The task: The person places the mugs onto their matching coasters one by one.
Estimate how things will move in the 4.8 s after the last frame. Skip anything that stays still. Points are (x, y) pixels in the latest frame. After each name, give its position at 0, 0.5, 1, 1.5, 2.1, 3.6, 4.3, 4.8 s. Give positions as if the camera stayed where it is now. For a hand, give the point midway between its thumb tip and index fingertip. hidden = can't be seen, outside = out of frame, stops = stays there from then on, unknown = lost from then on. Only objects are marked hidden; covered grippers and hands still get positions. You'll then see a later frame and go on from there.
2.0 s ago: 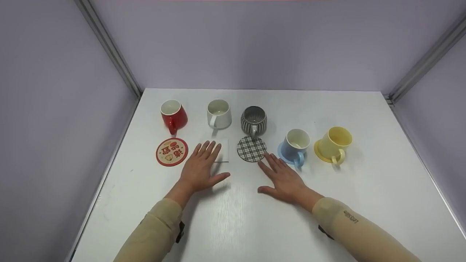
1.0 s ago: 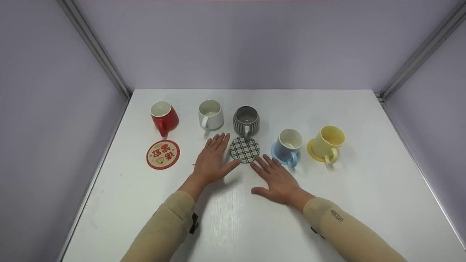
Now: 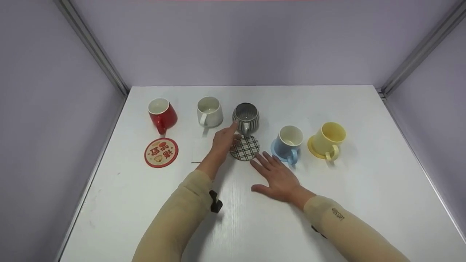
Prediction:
left hand: (235, 126) (244, 126) (246, 125) (247, 127) (249, 129) (248, 127) (249, 129) (249, 131)

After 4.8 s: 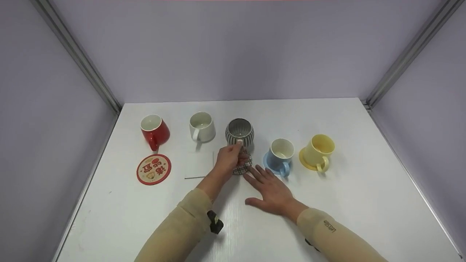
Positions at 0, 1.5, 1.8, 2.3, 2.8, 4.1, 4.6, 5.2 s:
gray striped mug: (240, 134) (238, 141) (238, 142) (236, 144) (236, 148) (235, 152) stops
left hand: (241, 146) (241, 154) (240, 155) (239, 157) (238, 162) (239, 166) stops

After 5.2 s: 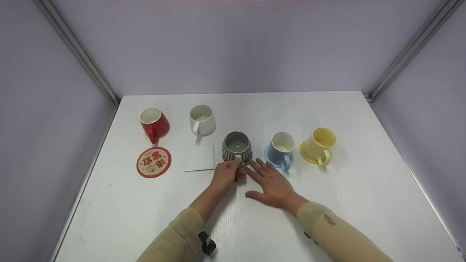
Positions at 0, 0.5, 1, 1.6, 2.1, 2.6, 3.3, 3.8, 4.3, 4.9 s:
left hand: (240, 162) (240, 164) (240, 164) (240, 164) (241, 165) (241, 166) (242, 166) (243, 165) (232, 163) (203, 146)

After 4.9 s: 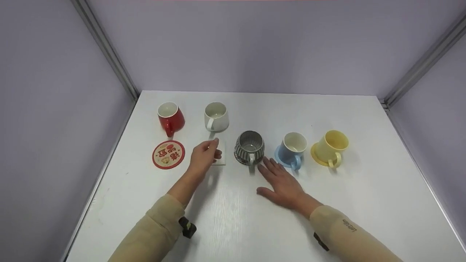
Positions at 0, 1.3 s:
left hand: (217, 141) (201, 123)
right hand: (257, 178) (218, 188)

